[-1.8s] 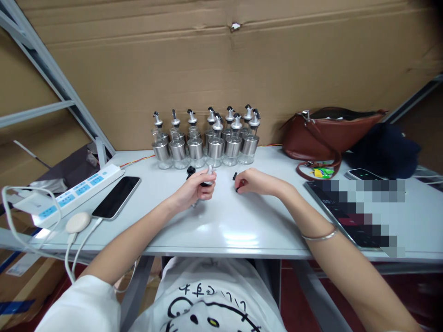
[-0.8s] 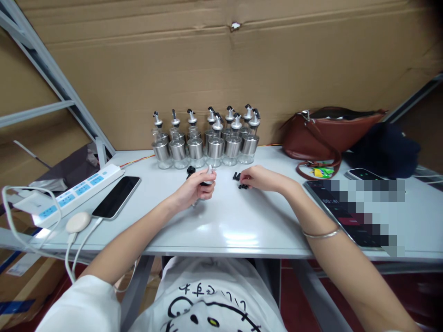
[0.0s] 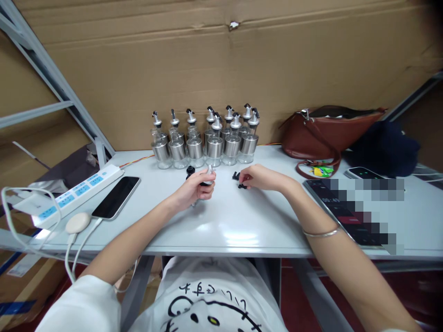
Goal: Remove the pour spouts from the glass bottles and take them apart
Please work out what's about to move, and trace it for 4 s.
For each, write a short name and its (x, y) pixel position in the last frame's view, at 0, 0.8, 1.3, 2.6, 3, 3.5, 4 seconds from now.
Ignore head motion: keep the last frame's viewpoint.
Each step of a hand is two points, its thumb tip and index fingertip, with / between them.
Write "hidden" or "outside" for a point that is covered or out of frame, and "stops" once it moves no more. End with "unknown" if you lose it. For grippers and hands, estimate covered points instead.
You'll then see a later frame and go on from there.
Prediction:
silver metal pour spout: (210, 173) (212, 183) (213, 184) (217, 180) stops
black rubber stopper: (206, 184) (206, 185) (206, 186) (209, 178) (208, 179) (209, 175) (209, 179)
left hand: (217, 179)/(212, 179) (224, 197)/(217, 187) (223, 197)/(219, 181) (212, 182)/(212, 180) (209, 182)/(209, 181) (210, 170)/(208, 180) (213, 166)/(205, 183)
right hand: (244, 183)/(242, 186) (221, 179)/(211, 173) (220, 182)/(214, 178) (217, 178)/(224, 191) (215, 180)/(221, 189) (217, 179)/(219, 184) (217, 182)/(218, 182)

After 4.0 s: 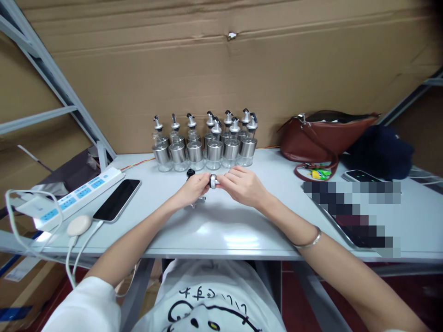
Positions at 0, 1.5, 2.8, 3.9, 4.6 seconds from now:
silver metal pour spout: (215, 182) (216, 177) (222, 176) (222, 176) (215, 175)
black rubber stopper: (209, 182) (211, 176) (214, 174) (214, 174) (184, 158)
left hand: (213, 169)/(206, 186) (210, 169)/(205, 183) (212, 178)/(215, 172) (216, 179)/(214, 172) (187, 157)/(187, 158)
right hand: (216, 185)/(218, 185) (215, 180)/(221, 186) (222, 172)/(221, 186) (223, 174)/(223, 185) (219, 178)/(214, 178)

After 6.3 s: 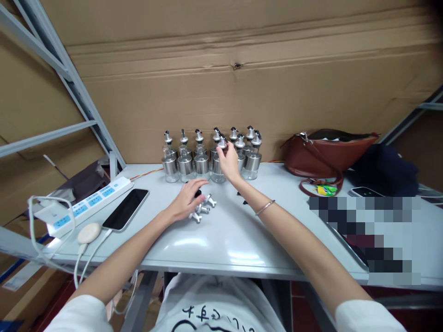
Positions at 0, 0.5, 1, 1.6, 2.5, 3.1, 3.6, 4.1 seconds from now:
glass bottle with steel sleeve: (219, 166) (225, 194) (224, 214) (226, 221) (226, 224) (224, 220) (226, 222) (227, 226)
silver metal pour spout: (222, 143) (232, 168) (231, 185) (229, 194) (229, 195) (229, 191) (234, 190) (233, 197)
black plastic spout lever: hidden (236, 160) (235, 175) (231, 182) (223, 174) hidden hidden hidden
small black spout cap: hidden hidden (227, 174) (224, 183) (223, 186) (225, 182) (235, 182) (233, 188)
left hand: (204, 195)/(208, 184) (206, 216)/(207, 211) (209, 219)/(213, 203) (240, 235)/(237, 209) (235, 240)/(238, 213) (238, 237)/(240, 208) (235, 243)/(231, 205) (234, 248)/(237, 229)
right hand: (218, 147)/(221, 143) (228, 169)/(226, 164) (226, 191)/(221, 181) (225, 200)/(219, 191) (225, 204)/(219, 195) (225, 194)/(221, 191) (221, 181)/(225, 192) (219, 190)/(231, 208)

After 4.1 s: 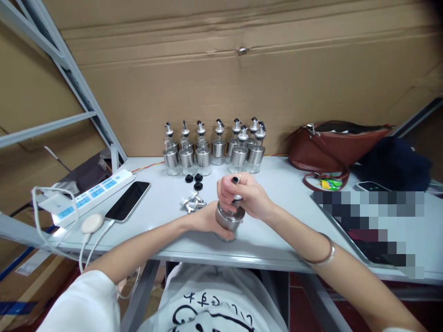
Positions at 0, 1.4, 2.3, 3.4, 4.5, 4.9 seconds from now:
glass bottle with steel sleeve: (228, 219) hidden (227, 174) (223, 160) stops
silver metal pour spout: (235, 189) (236, 183) (283, 152) (230, 188) (224, 189) (224, 191)
black rubber stopper: hidden (237, 195) (273, 155) (229, 194) (221, 197) (223, 199)
black plastic spout lever: hidden hidden (289, 145) (234, 177) (238, 176) (250, 165)
small black spout cap: (235, 180) (237, 171) hidden hidden hidden hidden
right hand: (221, 181)/(233, 200) (221, 169)/(228, 188) (283, 142)/(291, 148) (232, 180)/(234, 181) (239, 177)/(238, 183) (253, 167)/(248, 169)

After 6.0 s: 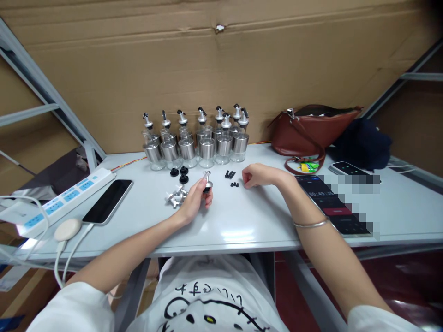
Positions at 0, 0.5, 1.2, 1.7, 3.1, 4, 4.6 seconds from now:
right hand: (248, 187)/(247, 186) (246, 189)/(239, 184) (240, 189)/(232, 183) (238, 187)/(231, 187) (236, 189)/(234, 191) (226, 164)/(234, 174) (208, 174)/(222, 183)

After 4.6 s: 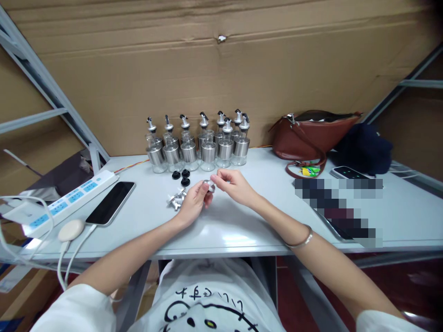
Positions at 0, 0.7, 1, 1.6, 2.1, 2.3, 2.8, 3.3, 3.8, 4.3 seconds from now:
silver metal pour spout: (211, 186) (203, 186) (211, 178) (211, 177) (249, 155) (263, 142) (250, 148) (249, 148) (246, 149) (228, 161)
black rubber stopper: (205, 191) (198, 185) (207, 177) (205, 177) (162, 151) (165, 149) (177, 173) (178, 177) stops
left hand: (210, 182)/(211, 194) (202, 176)/(193, 191) (212, 169)/(199, 182) (210, 160)/(199, 180) (164, 141)/(167, 161) (159, 142)/(163, 154) (177, 176)/(177, 175) (176, 182)/(177, 180) stops
right hand: (209, 177)/(223, 187) (205, 185)/(209, 193) (213, 177)/(217, 187) (216, 179)/(214, 177) (253, 160)/(244, 164) (271, 145)/(262, 153) (257, 150)/(252, 158) (256, 150)/(251, 158) (252, 152)/(248, 159) (232, 167)/(230, 166)

